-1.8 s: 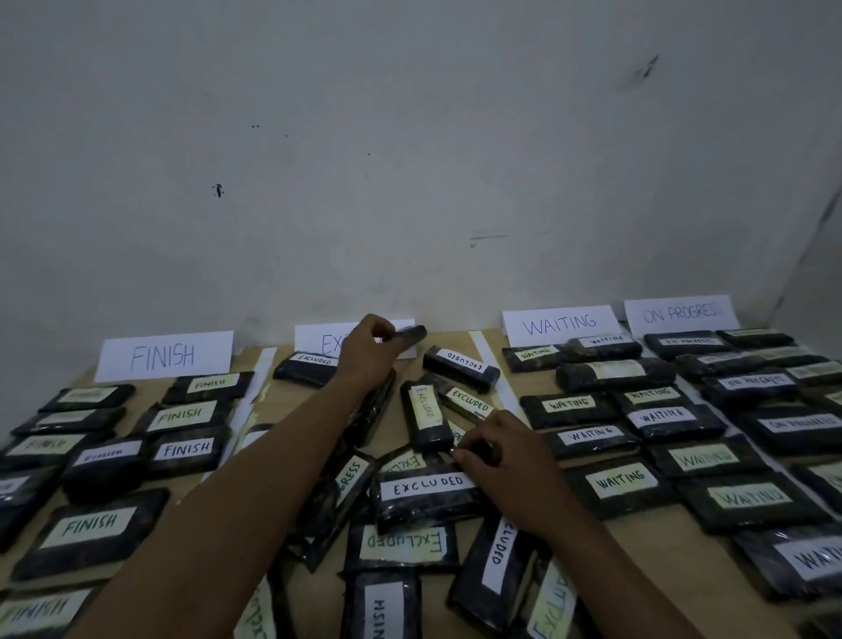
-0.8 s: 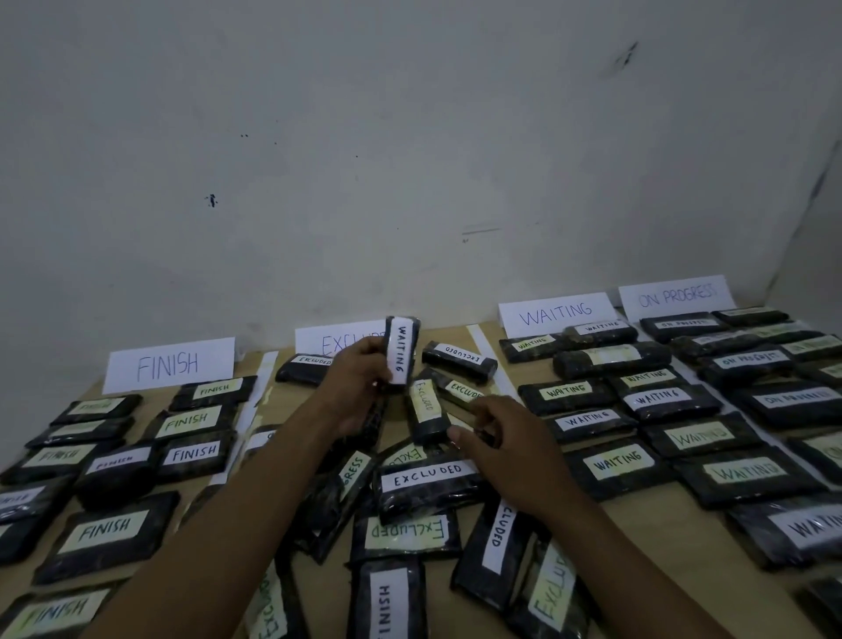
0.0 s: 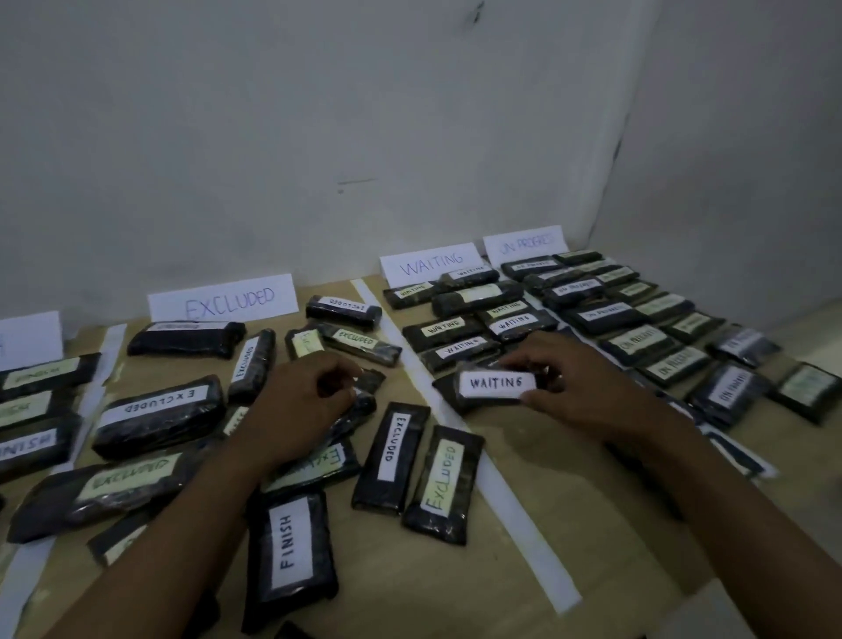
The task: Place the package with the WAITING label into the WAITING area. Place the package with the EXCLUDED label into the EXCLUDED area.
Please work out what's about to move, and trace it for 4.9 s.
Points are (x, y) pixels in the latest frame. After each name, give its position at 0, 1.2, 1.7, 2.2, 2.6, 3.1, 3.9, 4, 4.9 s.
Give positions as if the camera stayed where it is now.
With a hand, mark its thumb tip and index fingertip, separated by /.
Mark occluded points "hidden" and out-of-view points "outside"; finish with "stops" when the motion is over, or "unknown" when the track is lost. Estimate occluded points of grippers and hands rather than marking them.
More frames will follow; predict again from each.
black package with white WAITING label: (497, 385) (518, 412) stops
small black package with white EXCLUDED label: (343, 311) (343, 311) (343, 311) (335, 309) (323, 266) (309, 306) stops
thin black package with yellow EXCLUDED label: (358, 343) (358, 343) (358, 343) (358, 343) (358, 343) (358, 343) (337, 328) (330, 316) (322, 320)
black package with faint yellow EXCLUDED label: (308, 345) (308, 345) (308, 345) (308, 345) (308, 345) (308, 345) (308, 345) (308, 345) (296, 332)
black package with green-lettered EXCLUDED label: (443, 482) (433, 507) (448, 526) stops
left hand: (355, 387)/(363, 373) (349, 386)/(357, 373) (304, 353)/(312, 344) (200, 363)/(209, 353) (205, 360)/(211, 353) stops
right hand: (516, 393)/(493, 360) (458, 531)/(429, 488) (374, 393)/(381, 380) (328, 307)/(329, 273) (322, 266)/(337, 227) (304, 296)/(323, 285) (347, 337)/(340, 322) (346, 321)/(333, 309) (303, 347)/(297, 311)

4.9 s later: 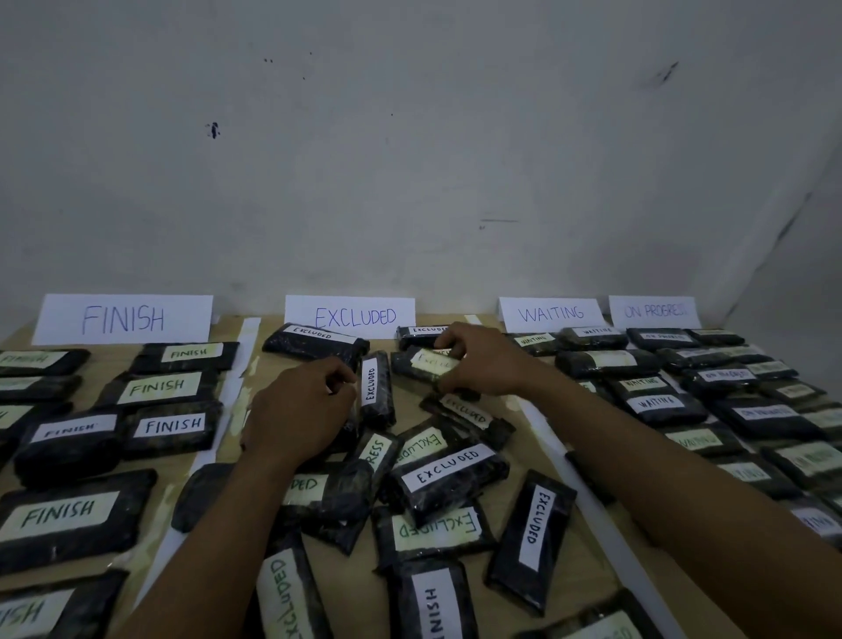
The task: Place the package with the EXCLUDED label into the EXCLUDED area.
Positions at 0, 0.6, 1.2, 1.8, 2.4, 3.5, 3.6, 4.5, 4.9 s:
black package with faint yellow EXCLUDED label: (429, 365) (448, 386) (455, 382) stops
thick black package with white EXCLUDED label: (449, 476) (449, 476) (449, 476) (449, 476) (455, 477) (528, 444) stops
flat black package with white EXCLUDED label: (531, 536) (531, 536) (531, 536) (531, 536) (531, 536) (538, 545) (542, 550) (544, 521) (564, 541)
right hand: (438, 384)/(434, 344) (466, 392)/(445, 373) (479, 413)/(484, 399) (491, 409)/(477, 402) (480, 493)/(446, 436) (589, 549)/(532, 538) (570, 542)/(540, 516) (563, 553)/(532, 517) (603, 590)/(561, 537)

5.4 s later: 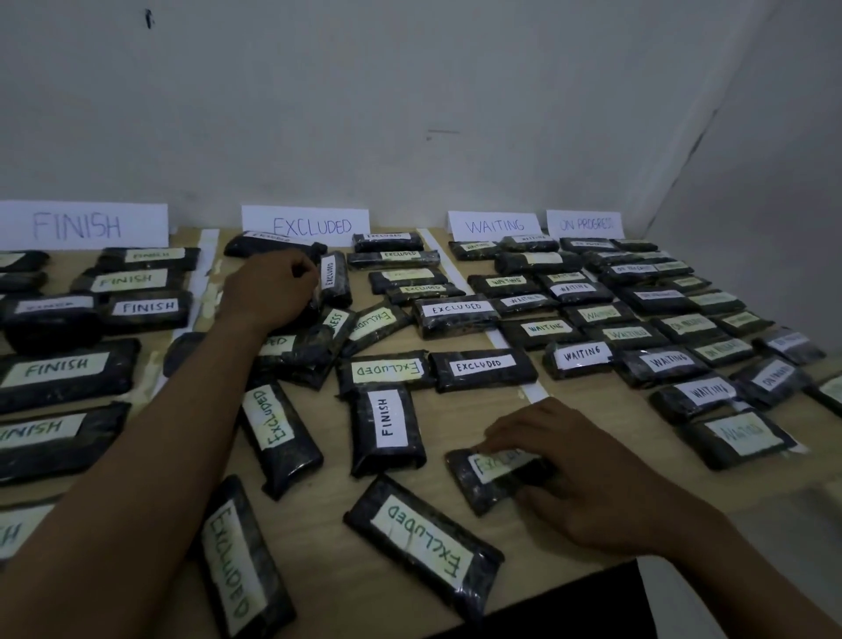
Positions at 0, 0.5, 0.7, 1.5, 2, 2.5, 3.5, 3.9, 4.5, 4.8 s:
black package with green-lettered EXCLUDED label: (500, 469) (507, 421) (504, 423) stops
wide black package with narrow white EXCLUDED label: (275, 245) (275, 245) (275, 245) (275, 245) (286, 248) (297, 247) (290, 246) stops
narrow black package with white EXCLUDED label: (333, 278) (333, 278) (333, 278) (333, 278) (333, 278) (333, 278) (299, 259) stops
left hand: (309, 268)/(319, 274) (311, 268)/(319, 275) (311, 268)/(319, 275) (311, 276)/(317, 271) (272, 243)/(285, 223) (321, 235)/(299, 230) (290, 259)/(295, 229) (306, 303)/(312, 253) (266, 266)/(227, 264) (279, 279)/(264, 275)
right hand: (522, 489)/(479, 447) (519, 442)/(497, 410) (502, 459)/(488, 416) (398, 320)/(402, 301) (382, 297)/(380, 282) stops

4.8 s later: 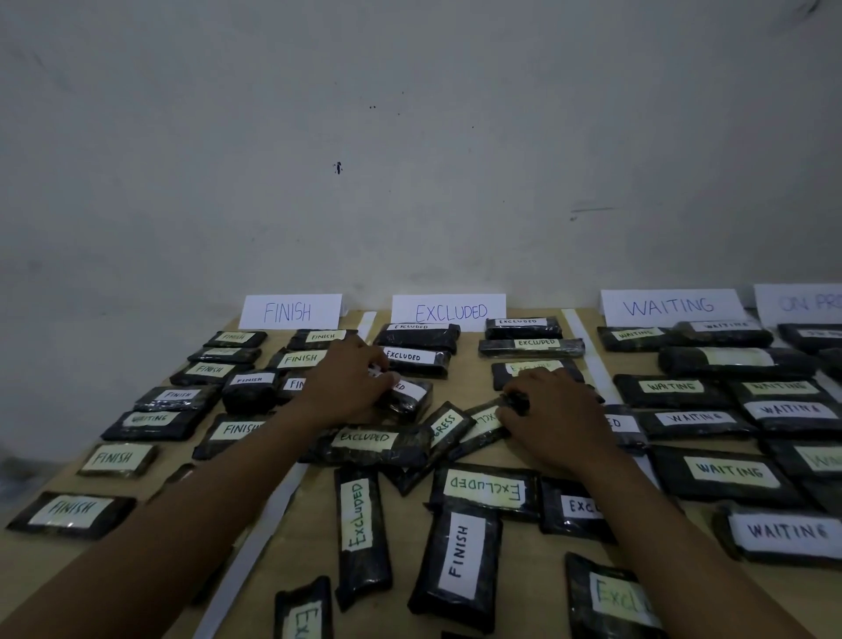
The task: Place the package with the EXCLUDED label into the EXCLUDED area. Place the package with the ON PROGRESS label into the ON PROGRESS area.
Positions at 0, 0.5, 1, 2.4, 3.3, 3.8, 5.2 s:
bulky black package with white EXCLUDED label: (395, 391) (401, 383) (398, 374) stops
long black package with yellow EXCLUDED label: (363, 444) (363, 444) (363, 418) (401, 412) (380, 414) (368, 415) (368, 415)
black package with ON PROGRESS label: (435, 436) (435, 436) (428, 440) (505, 401) (429, 432) (628, 384) outside
left hand: (398, 371)/(388, 364) (398, 368)/(394, 360) (345, 446)/(351, 391) (402, 420)/(399, 385) (415, 466)/(411, 407) (499, 466)/(505, 423) outside
right hand: (497, 398)/(501, 380) (501, 400)/(501, 382) (442, 445)/(425, 396) (521, 411)/(521, 386) (450, 469)/(439, 404) (636, 393)/(646, 375) outside

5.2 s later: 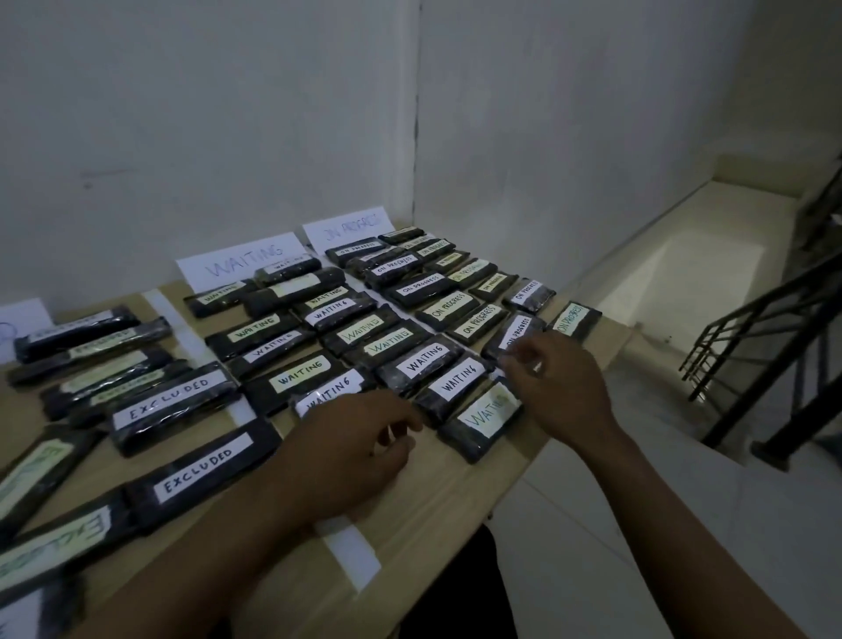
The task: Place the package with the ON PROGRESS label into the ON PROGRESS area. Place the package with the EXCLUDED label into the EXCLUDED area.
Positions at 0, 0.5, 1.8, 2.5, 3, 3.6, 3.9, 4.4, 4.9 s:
slim black package with yellow EXCLUDED label: (32, 480) (32, 480) outside outside outside outside stops
black package with green-lettered EXCLUDED label: (55, 547) (55, 547) (55, 547) (55, 547) (55, 547) (55, 547) (55, 547) (55, 547) (31, 561)
left hand: (411, 437)/(425, 427) outside/(17, 502) outside outside outside outside outside outside outside
right hand: (502, 354)/(506, 351) (105, 434)/(94, 436) outside outside outside outside outside outside (87, 539)/(47, 528)

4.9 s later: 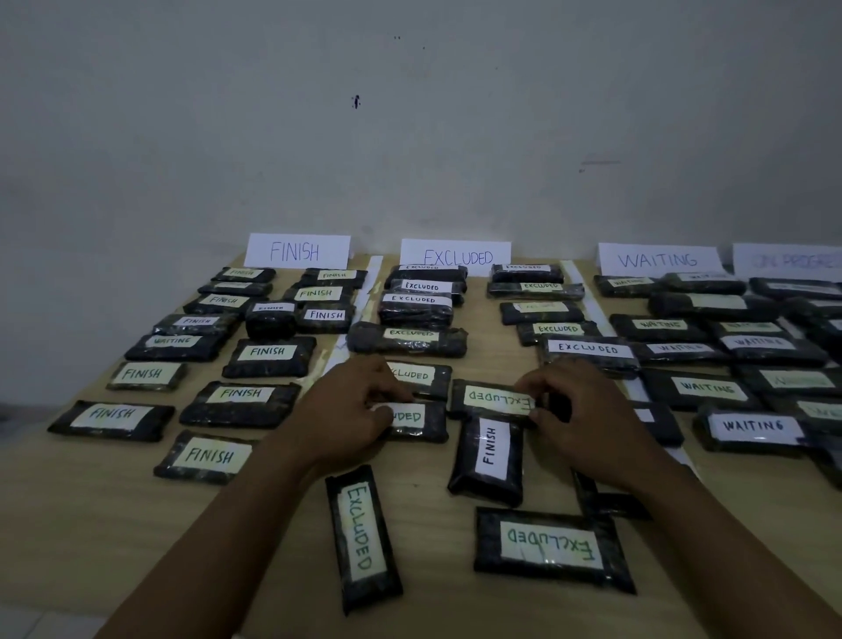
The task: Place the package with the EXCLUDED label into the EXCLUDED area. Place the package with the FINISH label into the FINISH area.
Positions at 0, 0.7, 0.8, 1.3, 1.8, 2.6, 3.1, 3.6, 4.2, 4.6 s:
black package with green-lettered EXCLUDED label: (497, 401) (521, 345) (525, 321) (493, 365) (504, 390) stops
black package with white FINISH label: (489, 456) (489, 456) (489, 456) (489, 456) (486, 455) (328, 358) (75, 473) (81, 470) stops
long black package with green-lettered EXCLUDED label: (362, 535) (362, 535) (362, 535) (362, 535) (362, 535) (362, 535) (362, 535) (362, 535) (406, 490) (400, 469)
left hand: (389, 408)/(412, 395) (441, 378)/(437, 359) (439, 377)/(436, 360) (440, 378)/(437, 358) (437, 378)/(436, 362) (301, 359)/(292, 327) (21, 474)/(18, 467) (213, 461)/(212, 435) (422, 469)/(420, 459) (414, 449)/(403, 454)
right hand: (528, 409)/(517, 387) (524, 344)/(518, 320) (532, 326)/(538, 302) (486, 363)/(529, 348) (476, 447)/(472, 390) (415, 411)/(417, 351) (383, 472)/(377, 390) (402, 452)/(388, 391) (540, 456)/(521, 432) (548, 517)/(527, 482)

